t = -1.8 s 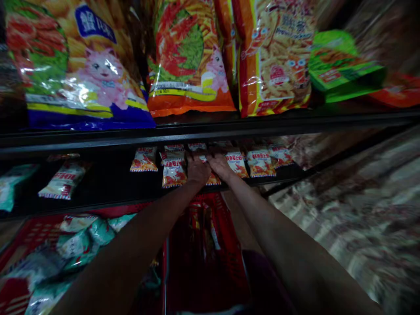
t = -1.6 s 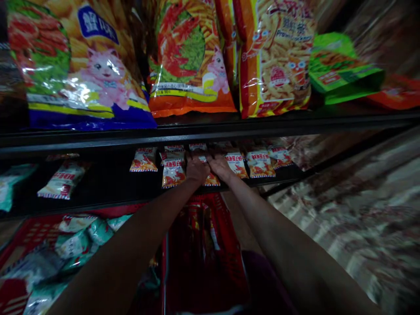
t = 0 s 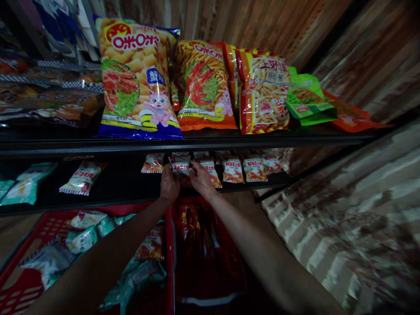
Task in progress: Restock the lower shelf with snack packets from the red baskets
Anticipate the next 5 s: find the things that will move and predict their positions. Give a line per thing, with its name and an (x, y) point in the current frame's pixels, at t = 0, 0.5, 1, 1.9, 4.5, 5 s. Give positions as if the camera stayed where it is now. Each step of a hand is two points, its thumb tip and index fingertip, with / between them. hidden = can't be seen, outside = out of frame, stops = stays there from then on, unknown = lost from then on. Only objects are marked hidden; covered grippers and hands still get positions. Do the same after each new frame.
white and orange snack packet: (180, 164) (182, 166) (182, 169) (181, 175) stops
left hand: (174, 173)/(172, 163) (176, 167)/(178, 164) (178, 167)/(179, 163) (184, 211)/(189, 199) (242, 183)/(241, 174) (211, 243)/(220, 239)
right hand: (191, 169)/(189, 162) (184, 164)/(186, 157) (183, 163)/(185, 156) (210, 189)/(209, 177) (242, 168)/(241, 160) (237, 202)/(229, 194)

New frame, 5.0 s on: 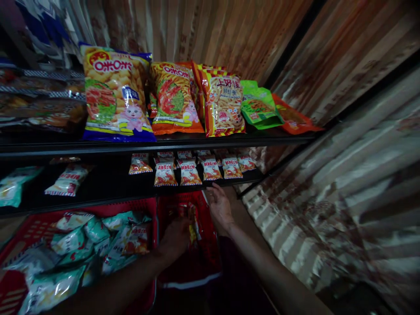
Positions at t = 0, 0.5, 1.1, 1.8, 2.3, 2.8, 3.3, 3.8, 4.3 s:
left hand: (186, 229)/(195, 227) (90, 291)/(106, 272) (52, 276)/(72, 265) (85, 265)/(101, 254) (109, 263)/(122, 253) (106, 264)/(121, 253) unknown
right hand: (212, 195)/(206, 189) (179, 209)/(174, 206) (125, 224)/(121, 223) (157, 209)/(153, 206) (191, 185)/(185, 182) (188, 184)/(183, 180) (183, 173)/(181, 163) (180, 170)/(180, 163) (179, 170)/(178, 162)

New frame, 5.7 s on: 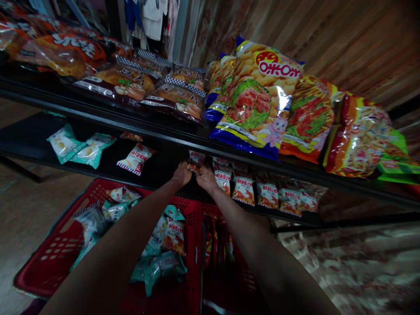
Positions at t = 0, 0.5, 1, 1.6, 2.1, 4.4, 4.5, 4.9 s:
white and orange snack packet: (136, 158) (136, 158) (136, 158) (161, 170) (195, 218) (176, 240) stops
right hand: (196, 172)/(197, 161) (197, 175)/(196, 165) (195, 189)/(191, 179) (187, 208)/(186, 199) (210, 232)/(208, 224) (208, 265)/(207, 260) (207, 266)/(208, 262) (202, 282)/(200, 267)

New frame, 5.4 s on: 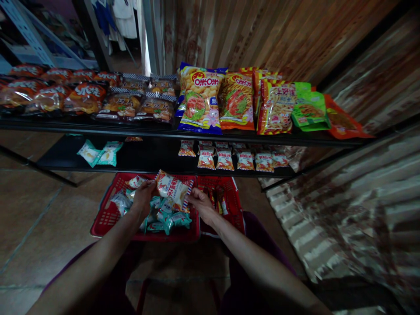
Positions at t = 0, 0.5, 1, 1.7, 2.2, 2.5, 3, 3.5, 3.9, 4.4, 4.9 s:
white and orange snack packet: (173, 190) (175, 188) (170, 191) (173, 189) (173, 190) (178, 197) (182, 196) (182, 194) (176, 188) (188, 189) (182, 189)
right hand: (185, 195)/(190, 198) (187, 200)/(182, 201) (183, 205)/(178, 207) (183, 198)/(182, 196) (191, 189)/(188, 188) (185, 195)/(182, 191) (189, 191)/(188, 192) (189, 190)/(187, 188) (183, 198)/(182, 189) (189, 192)/(188, 188) (188, 194)/(186, 187)

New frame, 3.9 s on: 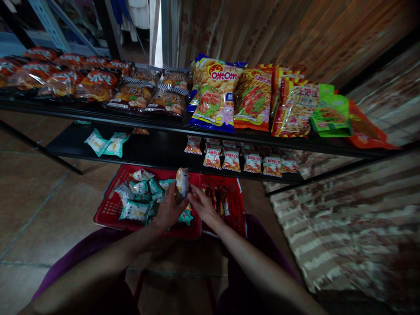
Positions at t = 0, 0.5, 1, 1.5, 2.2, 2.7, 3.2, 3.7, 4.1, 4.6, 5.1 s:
white and orange snack packet: (182, 184) (194, 186) (188, 186) (186, 183) (176, 202) (172, 209) (187, 185) (193, 174) (195, 161) (195, 150) (195, 152)
left hand: (188, 199)/(180, 183) (181, 193)/(181, 186) (187, 199)/(184, 195) (177, 195)/(176, 187) (160, 187)/(170, 180) (165, 186)/(174, 179) (174, 178)/(173, 175) (188, 166)/(187, 167) (190, 156)/(191, 156) (192, 152)/(190, 146) (192, 154)/(191, 147)
right hand: (189, 195)/(188, 186) (195, 189)/(194, 185) (194, 191)/(192, 184) (195, 190)/(195, 186) (192, 193)/(185, 191) (181, 208)/(177, 200) (192, 188)/(192, 184) (196, 176)/(196, 174) (193, 168)/(198, 160) (194, 157)/(201, 147) (195, 164)/(201, 152)

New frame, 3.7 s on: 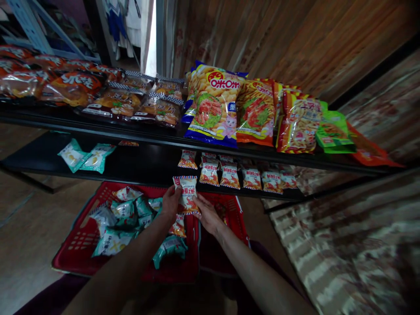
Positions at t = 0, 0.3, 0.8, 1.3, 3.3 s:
white and orange snack packet: (188, 194) (190, 178) (189, 165) (189, 167) (189, 169)
left hand: (181, 185)/(181, 185) (184, 172)/(185, 171) (186, 167)/(184, 160) (186, 169)/(185, 161) (185, 166)/(178, 162)
right hand: (191, 198)/(191, 194) (188, 187)/(193, 176) (189, 172)/(197, 162) (190, 181)/(195, 167) (193, 177)/(197, 165)

